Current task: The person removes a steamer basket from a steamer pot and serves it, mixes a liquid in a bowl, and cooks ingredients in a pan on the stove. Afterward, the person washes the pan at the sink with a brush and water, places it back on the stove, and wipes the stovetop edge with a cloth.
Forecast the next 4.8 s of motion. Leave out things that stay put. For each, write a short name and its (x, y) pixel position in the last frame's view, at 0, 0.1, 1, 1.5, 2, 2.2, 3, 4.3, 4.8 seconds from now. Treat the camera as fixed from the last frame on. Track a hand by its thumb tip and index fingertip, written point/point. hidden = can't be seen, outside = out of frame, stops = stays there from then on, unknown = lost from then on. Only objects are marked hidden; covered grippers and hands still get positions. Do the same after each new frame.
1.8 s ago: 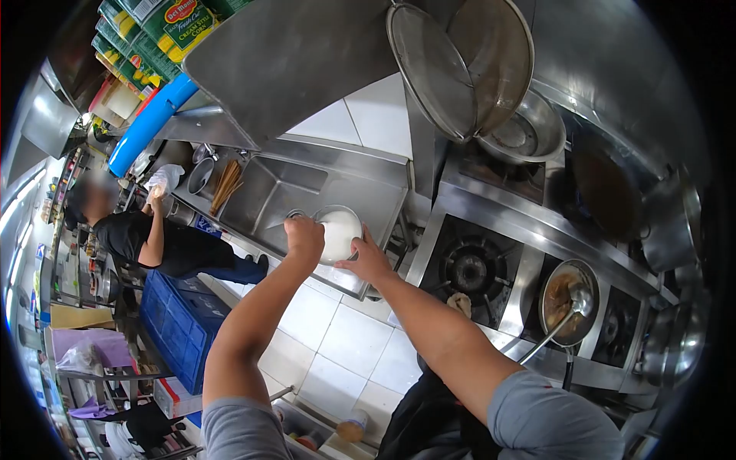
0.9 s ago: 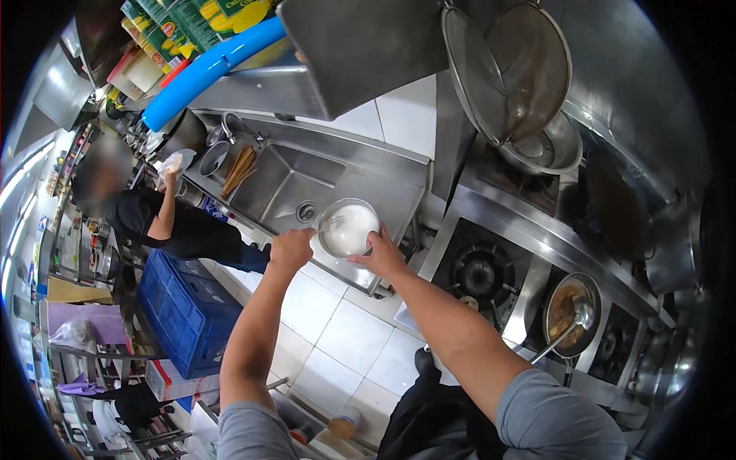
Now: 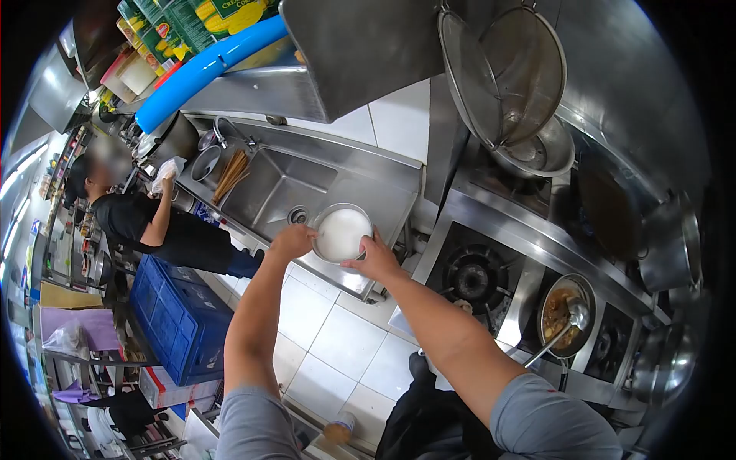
metal bowl of white liquid: (343, 232) (342, 233) (341, 233) (343, 233) (342, 233) (340, 226) (338, 234) (502, 298) (643, 339)
small metal spoon: (319, 235) (318, 236) (315, 238) (329, 219) (322, 232) (346, 227) (331, 265) (525, 344) (639, 381)
long metal ladle with wooden handle: (555, 338) (555, 338) (555, 338) (555, 338) (555, 338) (555, 338) (555, 338) (555, 338) (561, 362)
left hand: (308, 238)/(316, 234) (308, 240)/(317, 235) (305, 237)/(311, 235) (313, 230)/(314, 230) (312, 233)/(311, 233) (344, 244)/(343, 242) (347, 337)/(348, 336) (487, 380)/(487, 378) (531, 399)/(536, 379)
right hand: (346, 264)/(367, 251) (346, 265)/(367, 251) (345, 265)/(366, 252) (344, 265)/(366, 251) (344, 266)/(366, 251) (343, 259)/(354, 238) (347, 270)/(338, 251) (509, 328)/(519, 315) (628, 367)/(641, 363)

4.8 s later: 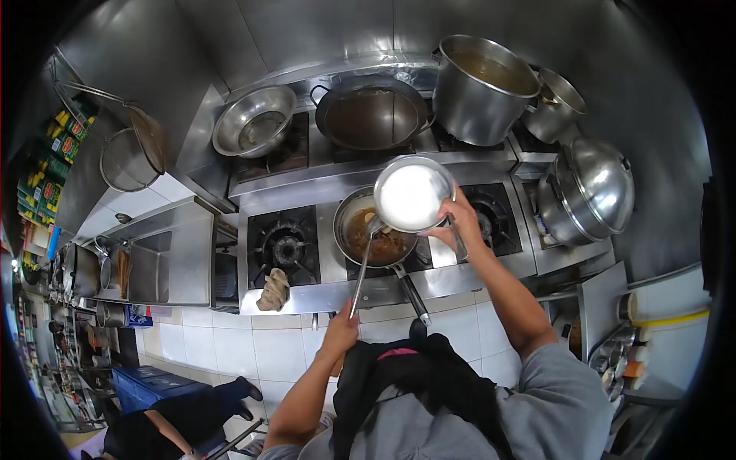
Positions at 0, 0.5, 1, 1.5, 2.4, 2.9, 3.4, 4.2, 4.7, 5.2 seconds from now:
metal bowl of white liquid: (414, 194) (443, 199) (419, 195) (406, 193) (407, 198) (406, 199) (408, 201) stops
small metal spoon: (457, 236) (478, 233) (454, 227) (443, 223) (445, 228) (446, 229) stops
right hand: (421, 232)/(442, 216) (450, 232)/(470, 220) (428, 228)/(447, 214) (418, 223)/(434, 211) (420, 227)/(436, 214) (418, 230)/(435, 216) (419, 229)/(437, 216) (422, 232)/(437, 219) stops

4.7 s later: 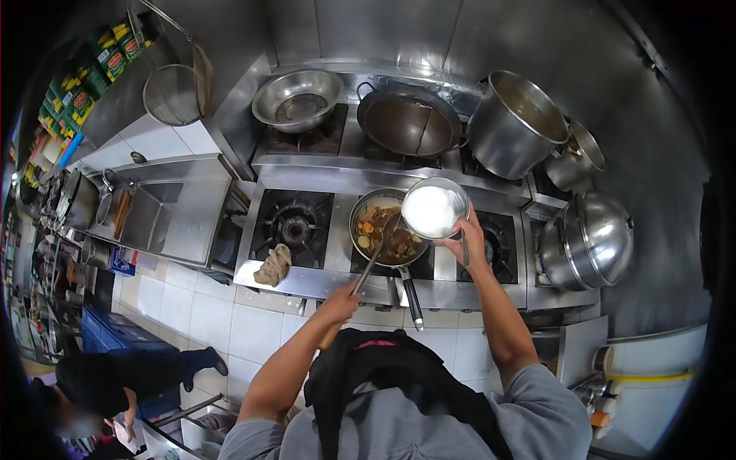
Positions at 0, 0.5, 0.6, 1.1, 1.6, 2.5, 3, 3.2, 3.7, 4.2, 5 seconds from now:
metal bowl of white liquid: (435, 208) (437, 208) (436, 208) (441, 211) (479, 233) (522, 273) (579, 307) (590, 323) (588, 348) (592, 355) (590, 357)
small metal spoon: (465, 245) (466, 244) (464, 245) (470, 246) (503, 282) (534, 315) (567, 342) (572, 352) hidden hidden hidden
long metal ladle with wooden handle: (369, 267) (364, 266) (355, 260) (356, 255) (362, 250) (351, 252) (390, 250) (374, 253) (376, 244) (382, 233) (366, 242)
left hand: (357, 298)/(355, 284) (354, 299)/(350, 286) (345, 296)/(342, 278) (346, 290)/(344, 271) (352, 288)/(348, 270) (344, 291)/(340, 270) (358, 285)/(366, 267) (335, 285)/(346, 264) (357, 284)/(358, 264) (370, 268)/(368, 249) (345, 279)/(347, 260)
right hand: (440, 239)/(458, 230) (442, 238)/(459, 229) (442, 239)/(459, 230) (442, 241)/(462, 234) (472, 270)/(493, 268) (514, 307)/(530, 309) (560, 326)/(569, 334) (572, 334)/(577, 345) (584, 359)/(581, 364) (586, 358)/(584, 368) (408, 298)/(398, 308)

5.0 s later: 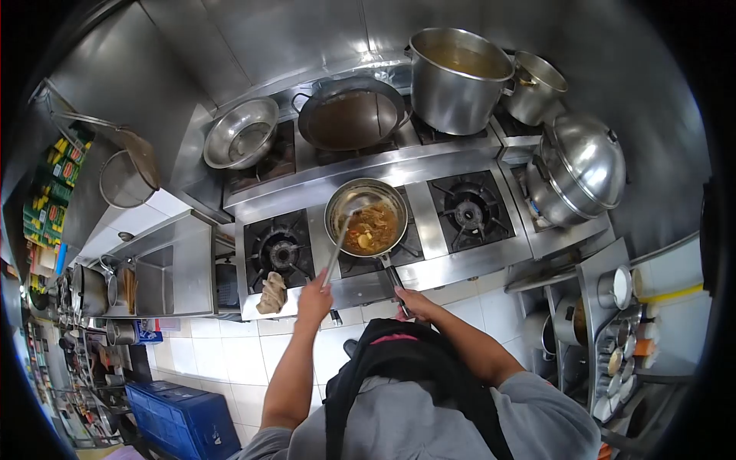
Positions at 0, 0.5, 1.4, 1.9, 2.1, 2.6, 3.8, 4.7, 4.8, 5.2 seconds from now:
long metal ladle with wooden handle: (337, 248) (337, 249) (346, 257) (340, 249) (345, 263) (318, 263) (348, 243) (348, 243) (356, 241) (327, 256)
crumpled beige cloth: (271, 293) (271, 293) (271, 293) (271, 293) (271, 293) (271, 293) (502, 253) (455, 257) stops
left hand: (327, 289)/(324, 271) (330, 286)/(326, 267) (332, 298)/(330, 280) (332, 282)/(330, 264) (317, 292)/(321, 275) (301, 298)/(302, 280) (329, 285)/(328, 271) (341, 282)/(337, 266) (343, 282)/(342, 265) (321, 296)/(317, 279)
right hand: (399, 288)/(395, 299) (411, 289)/(414, 303) (423, 290)/(419, 296) (428, 290)/(423, 296) (436, 286)/(430, 289) (356, 318)/(359, 315) (497, 258)/(502, 248) (467, 309)/(467, 305) (465, 315)/(464, 314) (464, 335)/(462, 338)

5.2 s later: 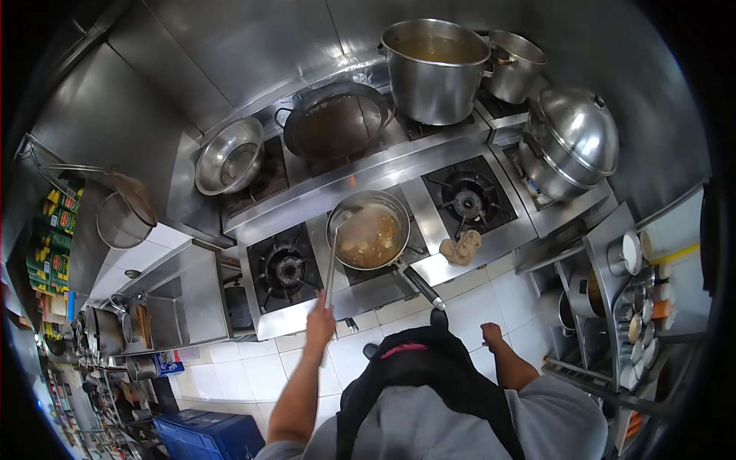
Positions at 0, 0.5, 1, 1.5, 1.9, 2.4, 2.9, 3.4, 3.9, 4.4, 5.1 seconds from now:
long metal ladle with wooden handle: (331, 267) (354, 248) (336, 264) (333, 266) (338, 277) (351, 271) (356, 281) (306, 394) outside outside outside
frying pan with black handle: (368, 230) (368, 230) (368, 230) (368, 230) (368, 230) (368, 230) (367, 229) (299, 315) (284, 427) outside outside
left hand: (331, 308)/(325, 291) (343, 295)/(338, 278) (318, 315)/(316, 296) (304, 297)/(310, 281) (335, 322)/(329, 307) (328, 312)/(329, 294) (352, 329)/(344, 310) (343, 425)/(322, 416) outside outside outside
right hand: (480, 324)/(479, 328) (400, 324)/(401, 323) (381, 303)/(378, 305) (378, 305)/(378, 305) (377, 306)/(378, 305) (379, 306)/(374, 309) (415, 295)/(423, 291) (392, 355)/(396, 345) (362, 433)/(361, 426) (312, 459)/(308, 455) outside

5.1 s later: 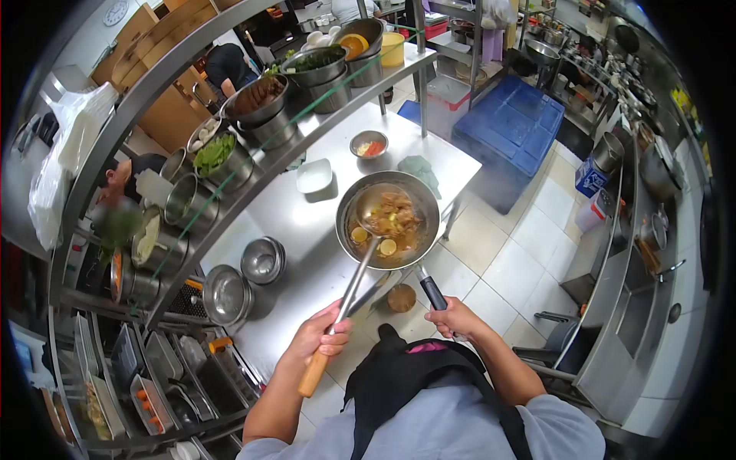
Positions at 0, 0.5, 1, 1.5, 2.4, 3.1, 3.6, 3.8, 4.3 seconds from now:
long metal ladle with wooden handle: (360, 274) (290, 203) (306, 194) (306, 197) (295, 200) (358, 193) (360, 213) (342, 203) (386, 210)
frying pan with black handle: (388, 220) (376, 183) (396, 164) (398, 167) (395, 166) (384, 173) (388, 166) (388, 165) (381, 167)
left hand: (336, 311)/(349, 300) (284, 219)/(286, 220) (308, 216)/(310, 214) (311, 224)/(301, 210) (304, 234)/(295, 225) (346, 239)/(341, 215) (334, 258)/(334, 233) (331, 253)/(327, 231) (384, 243)/(381, 235)
right hand: (427, 317)/(437, 314) (416, 258)/(425, 255) (444, 231)/(451, 228) (445, 235)/(453, 231) (439, 235)/(445, 233) (438, 240)/(443, 234) (444, 234)/(450, 229) (441, 234)/(447, 229) (427, 234)/(434, 230)

